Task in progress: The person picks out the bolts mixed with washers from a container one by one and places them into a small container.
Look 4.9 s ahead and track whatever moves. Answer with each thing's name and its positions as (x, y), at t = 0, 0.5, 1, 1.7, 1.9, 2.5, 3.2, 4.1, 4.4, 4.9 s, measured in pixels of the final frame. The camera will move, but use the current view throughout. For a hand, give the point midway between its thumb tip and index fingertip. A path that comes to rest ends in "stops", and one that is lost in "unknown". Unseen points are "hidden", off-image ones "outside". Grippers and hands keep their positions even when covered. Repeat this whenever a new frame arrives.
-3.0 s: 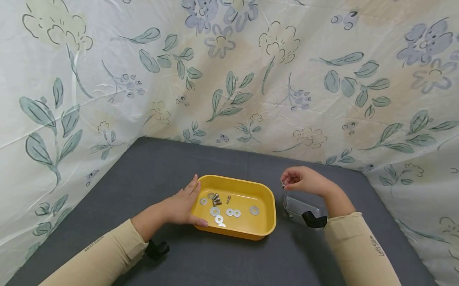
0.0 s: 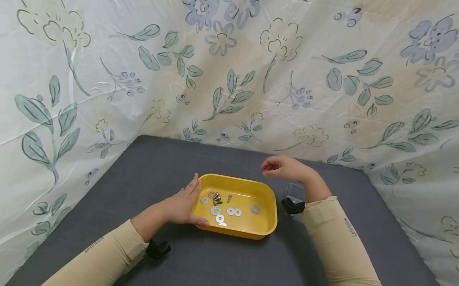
slim silver bolt: (229, 198) (229, 198) (229, 198) (229, 198) (229, 198) (229, 198) (231, 201) (233, 197) (234, 194) (242, 190)
right hand: (264, 174) (243, 176) (234, 186) (231, 196) (231, 198) (231, 202) (233, 205) (234, 201) (235, 198) (242, 192)

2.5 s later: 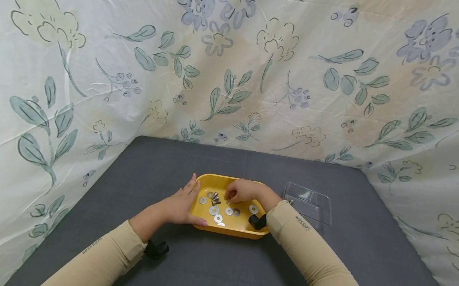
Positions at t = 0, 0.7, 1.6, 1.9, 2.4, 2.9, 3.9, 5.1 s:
slim silver bolt: (229, 200) (229, 201) (231, 197) (232, 195) (240, 190) (262, 180) (296, 187) hidden
right hand: (229, 203) (231, 205) (232, 201) (233, 198) (240, 192) (263, 182) (297, 189) (300, 192)

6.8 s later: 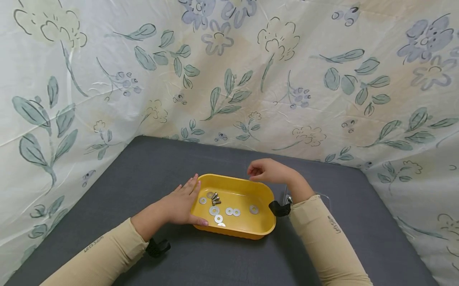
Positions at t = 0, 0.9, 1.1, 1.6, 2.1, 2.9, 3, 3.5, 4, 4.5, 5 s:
silver bolt: (217, 203) (217, 203) (217, 203) (217, 203) (218, 204) (221, 203) (221, 203) (221, 205) (225, 204) (230, 194) (249, 185)
right hand: (250, 179) (226, 191) (224, 195) (217, 205) (222, 210) (224, 206) (224, 206) (222, 207) (226, 206) (231, 198) (250, 188)

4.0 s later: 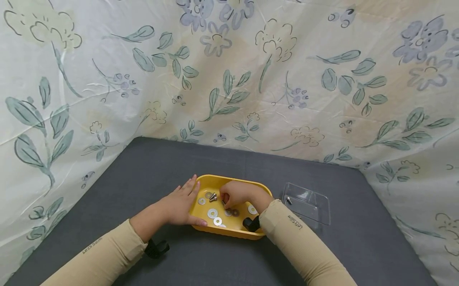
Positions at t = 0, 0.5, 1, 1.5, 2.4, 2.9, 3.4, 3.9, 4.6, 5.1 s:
silver bolt: (224, 203) (229, 194) (247, 185) (273, 181) (299, 191) (304, 194) (305, 216) stops
right hand: (225, 206) (230, 198) (248, 188) (274, 183) (302, 192) (305, 193) (307, 191) (304, 186) (286, 176) (264, 175)

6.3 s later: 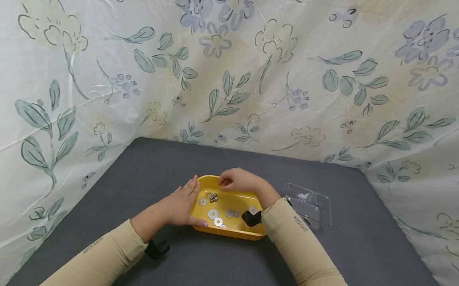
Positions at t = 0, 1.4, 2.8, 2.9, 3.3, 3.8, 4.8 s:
silver bolt: (214, 200) (212, 205) (216, 208) (216, 207) (214, 199) (227, 190) (278, 182)
right hand: (221, 189) (215, 206) (217, 209) (217, 208) (215, 202) (228, 193) (280, 184)

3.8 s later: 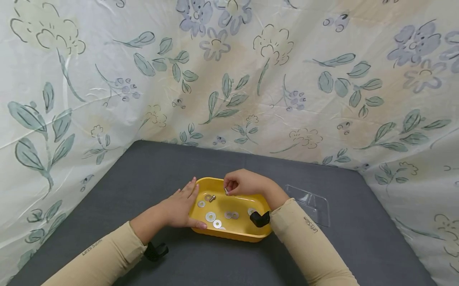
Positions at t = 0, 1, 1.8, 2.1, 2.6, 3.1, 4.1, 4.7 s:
silver bolt: (227, 191) (277, 182) (298, 191) (301, 196) (302, 200) (299, 215) hidden hidden
right hand: (228, 193) (279, 185) (301, 192) (303, 195) (305, 198) (303, 195) (279, 182) (248, 182)

